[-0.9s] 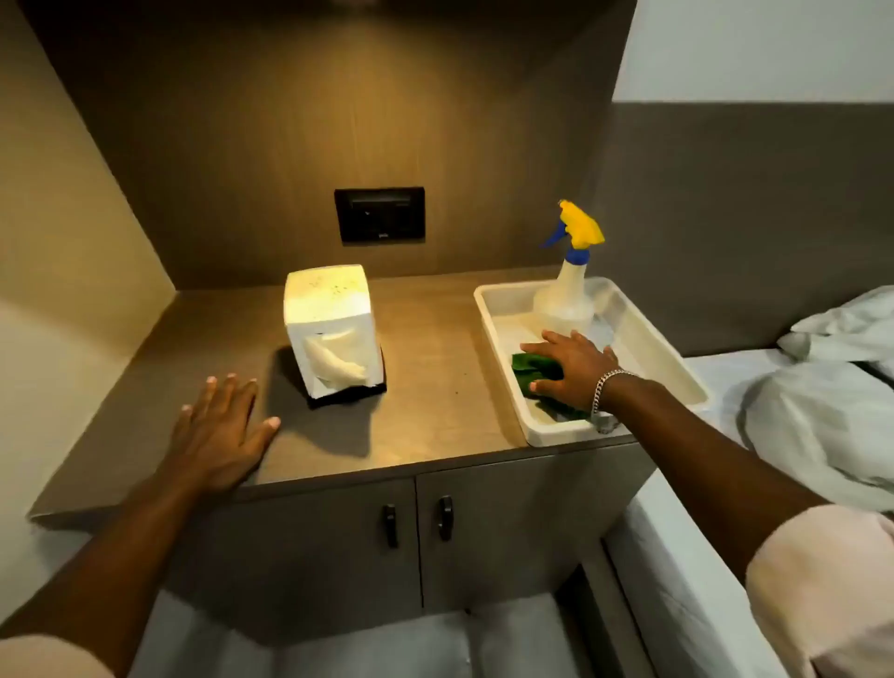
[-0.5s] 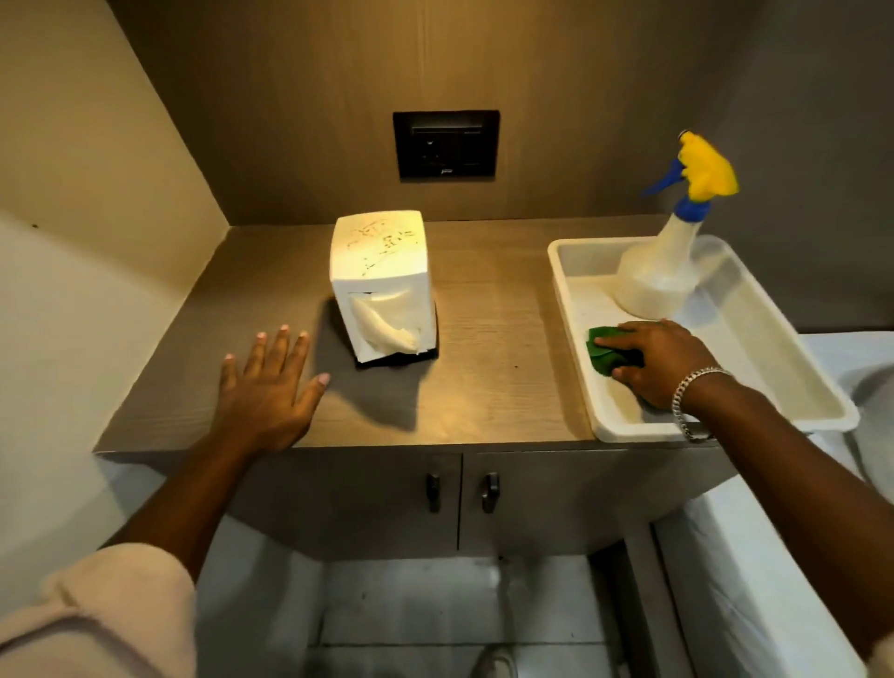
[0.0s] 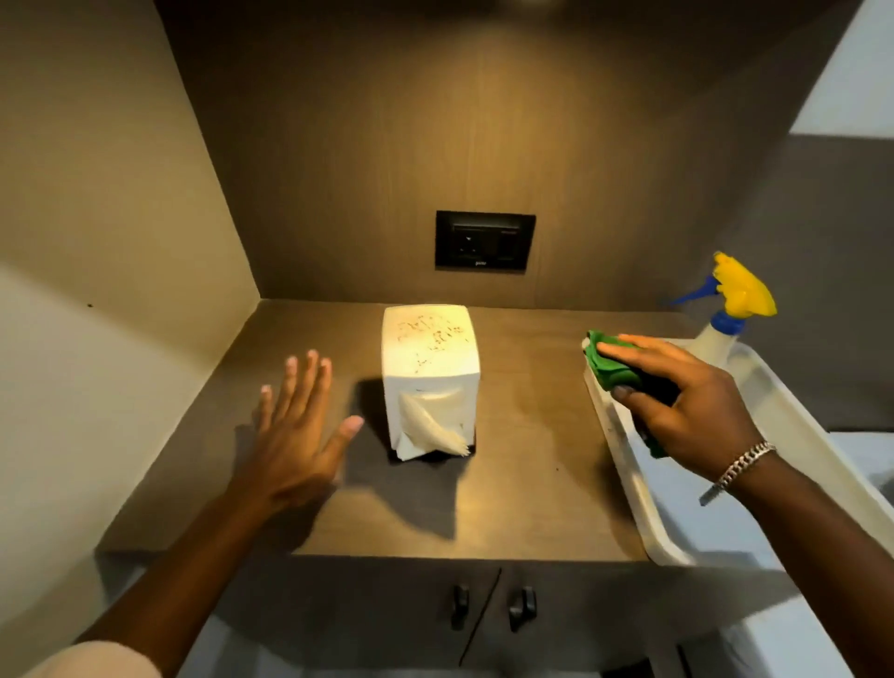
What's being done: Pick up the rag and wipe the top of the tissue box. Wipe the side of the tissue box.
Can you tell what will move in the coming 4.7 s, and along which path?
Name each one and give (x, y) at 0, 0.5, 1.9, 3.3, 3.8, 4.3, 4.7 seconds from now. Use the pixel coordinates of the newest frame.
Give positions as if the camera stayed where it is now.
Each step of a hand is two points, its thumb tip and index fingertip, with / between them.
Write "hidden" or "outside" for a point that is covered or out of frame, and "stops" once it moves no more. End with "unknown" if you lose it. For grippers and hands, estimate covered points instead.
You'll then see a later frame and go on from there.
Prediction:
green rag: (616, 370) (399, 298) (502, 354) (536, 381) (508, 418) (495, 526) (480, 466)
white tissue box: (430, 380) (429, 379) (435, 370) (435, 405) (434, 397) (436, 405) (438, 397)
left hand: (352, 418)/(323, 358) (398, 386)/(393, 289) (405, 380)/(414, 285) (474, 336)/(495, 301) (468, 339)/(489, 304) (467, 383)/(487, 321) (448, 399)/(477, 322)
right hand: (617, 396)/(602, 344) (430, 322)/(411, 288) (552, 385)/(507, 370) (487, 410)/(483, 374) (477, 429)/(481, 388) (513, 483)/(495, 452) (461, 494)/(459, 439)

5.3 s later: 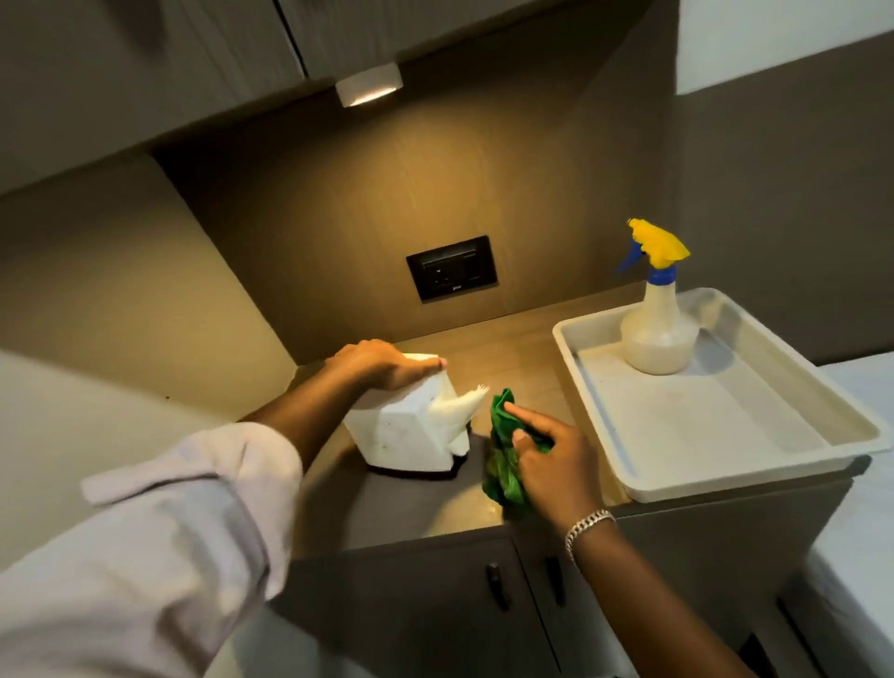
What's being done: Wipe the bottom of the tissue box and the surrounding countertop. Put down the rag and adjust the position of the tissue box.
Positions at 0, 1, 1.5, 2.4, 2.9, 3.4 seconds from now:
green rag: (506, 450) (387, 470) (381, 482) (522, 445) (616, 413) (631, 433)
white tissue box: (407, 419) (420, 431) (413, 434) (415, 440) (424, 432) (408, 418)
left hand: (448, 359)/(388, 368) (429, 388)/(456, 347) (429, 388)/(457, 348) (428, 394)/(430, 342) (457, 393)/(418, 345) (421, 438)/(355, 415)
right hand: (516, 432)/(507, 404) (410, 490)/(411, 446) (422, 476)/(436, 447) (550, 425)/(528, 390) (620, 446)/(606, 398) (505, 335)/(496, 314)

